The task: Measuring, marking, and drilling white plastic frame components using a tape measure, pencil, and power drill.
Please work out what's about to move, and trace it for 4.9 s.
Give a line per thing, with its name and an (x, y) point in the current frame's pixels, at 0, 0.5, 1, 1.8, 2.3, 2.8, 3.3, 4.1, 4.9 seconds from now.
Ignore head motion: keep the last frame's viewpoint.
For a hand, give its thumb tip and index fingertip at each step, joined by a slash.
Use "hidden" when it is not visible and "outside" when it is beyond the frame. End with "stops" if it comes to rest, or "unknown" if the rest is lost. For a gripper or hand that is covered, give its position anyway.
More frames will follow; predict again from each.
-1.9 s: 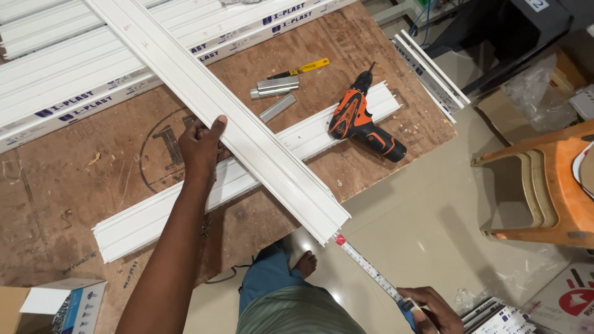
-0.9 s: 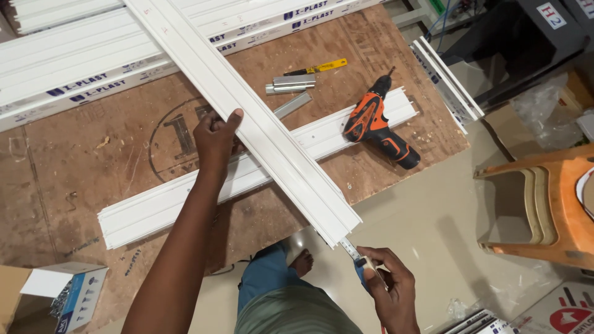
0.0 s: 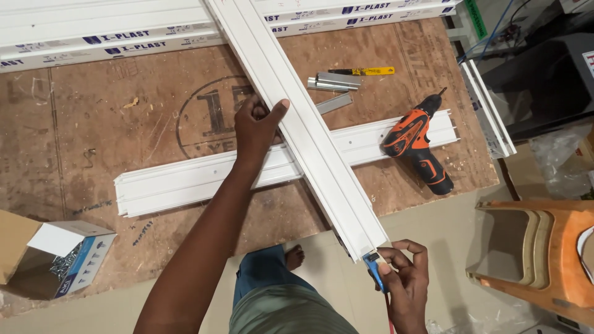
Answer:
tape measure with red strap: (378, 271) (389, 293) (388, 285) (386, 269) (386, 269) (384, 266) (382, 268) (377, 272) (377, 275)
left hand: (287, 102)/(277, 103) (288, 102)/(280, 106) (266, 141)/(259, 131) (227, 219)/(225, 214) (230, 221)/(228, 216) (226, 224)/(228, 212) (276, 216)/(279, 207) (292, 180)/(293, 171) (312, 164)/(322, 143)
right hand: (381, 264)/(396, 245) (395, 287)/(408, 267) unknown

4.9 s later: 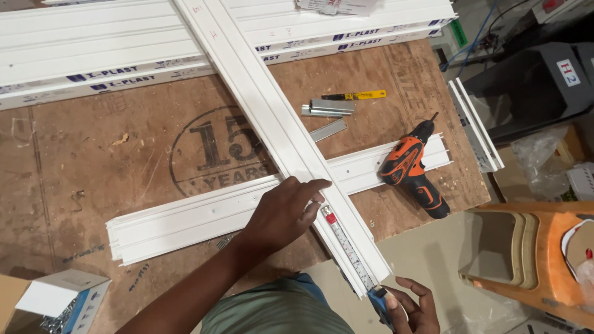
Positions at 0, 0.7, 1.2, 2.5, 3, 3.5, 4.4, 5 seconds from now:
tape measure with red strap: (383, 305) (399, 216) (362, 176) (359, 178) (359, 178) (359, 178) hidden hidden
orange and black cordless drill: (408, 167) (408, 167) (408, 167) (450, 165) (414, 228) (403, 218) (376, 195) (373, 199)
left hand: (318, 206)/(327, 185) (319, 206)/(322, 188) (320, 208)/(324, 186) (321, 213)/(321, 184) (320, 213)/(324, 185) (317, 214)/(323, 190) (412, 231)/(421, 176) (404, 225)/(413, 184)
right hand: (392, 297)/(402, 283) (390, 224)/(421, 204) (345, 183)/(372, 152) (422, 177)/(447, 134) (398, 254)/(396, 210) (388, 251)/(383, 202) (374, 241)/(375, 205) (376, 234)/(374, 209)

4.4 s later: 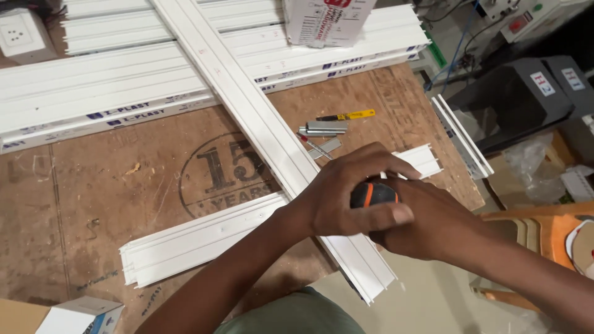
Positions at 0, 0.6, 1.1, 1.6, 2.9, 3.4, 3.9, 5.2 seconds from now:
orange and black cordless drill: (373, 197) (372, 199) (368, 197) (366, 199) (363, 202) (361, 204) (361, 205) (374, 216)
left hand: (403, 215)/(408, 172) (396, 212)/(402, 181) (391, 211)/(397, 179) (388, 214)/(393, 181) (386, 216)/(387, 180) (382, 217)/(384, 181) (382, 219)/(385, 182) (243, 265)/(242, 258)
right hand: (375, 237)/(373, 207) (375, 231)/(372, 210) (375, 231)/(366, 204) (371, 231)/(361, 208) (372, 232)/(360, 212) (373, 235)/(361, 210) (371, 233)/(356, 212) (380, 241)/(356, 208)

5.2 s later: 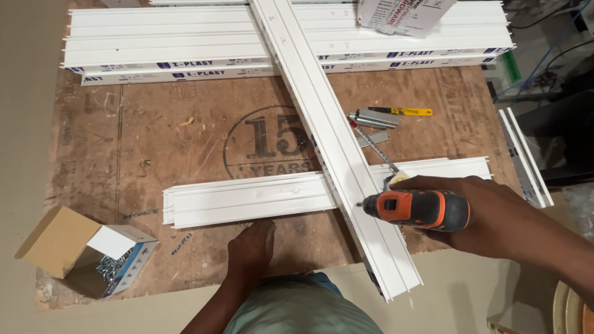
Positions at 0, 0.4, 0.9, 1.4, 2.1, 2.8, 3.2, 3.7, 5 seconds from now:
orange and black cordless drill: (418, 209) (436, 200) (428, 201) (413, 180) (412, 175) (392, 153) (391, 152) (387, 153) (390, 146)
small metal screw: hidden hidden (335, 187) (342, 176) (345, 176) (342, 169) hidden hidden hidden
left hand: (272, 232)/(272, 226) (277, 235)/(279, 230) (335, 193)/(336, 180) (339, 176)/(342, 153) (340, 176)/(341, 156) (323, 175)/(340, 151) (324, 177)/(340, 151) (325, 172)/(338, 150) (394, 124)/(411, 127)
right hand: (418, 236)/(399, 198) (439, 228)/(417, 181) (419, 230)/(412, 183) (389, 205)/(391, 163) (392, 202)/(395, 161) (380, 183)/(375, 144) (378, 182)/(374, 146) (377, 178)/(370, 143) (385, 184)/(390, 170)

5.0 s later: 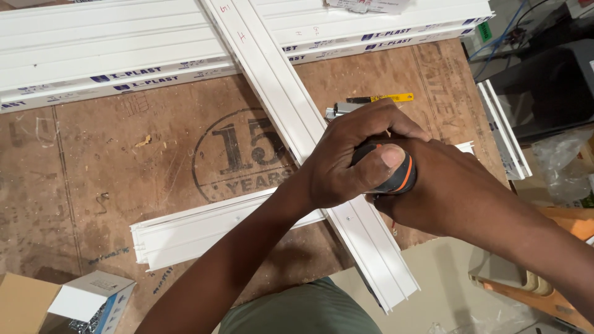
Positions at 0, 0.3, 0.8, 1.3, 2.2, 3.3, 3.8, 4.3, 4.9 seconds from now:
long white plastic frame profile: (297, 121) (297, 121) (297, 121) (297, 121) (297, 121) (296, 115) (296, 112) (297, 110) (289, 104)
orange and black cordless drill: (386, 169) (387, 171) (386, 169) (386, 169) (381, 170) (493, 92) (486, 184) (471, 184) (426, 156)
left hand: (397, 157)/(409, 146) (397, 159)/(411, 148) (393, 156)/(409, 146) (391, 159)/(408, 144) (380, 161)/(399, 144) (306, 160)/(286, 139) (316, 169)/(290, 147) stops
right hand: (381, 209)/(384, 189) (382, 209)/(384, 185) (380, 209)/(380, 182) (381, 210)/(383, 187) (377, 210)/(379, 186) (450, 144)/(449, 86) (481, 201)/(513, 164) (460, 209)/(504, 179) (430, 184)/(451, 143)

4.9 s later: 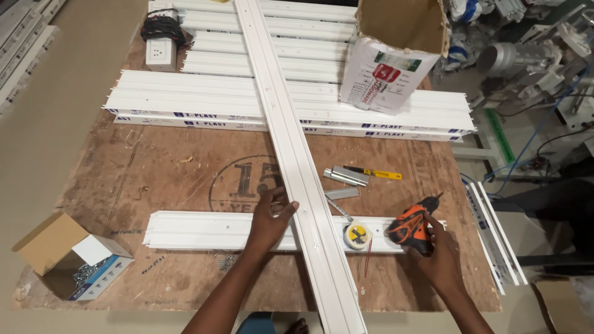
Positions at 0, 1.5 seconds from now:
long white plastic frame profile: (291, 156) (275, 131)
orange and black cordless drill: (414, 228) (427, 238)
left hand: (297, 204)/(283, 189) (278, 140)/(281, 145)
right hand: (407, 249)/(426, 213) (356, 321)/(356, 302)

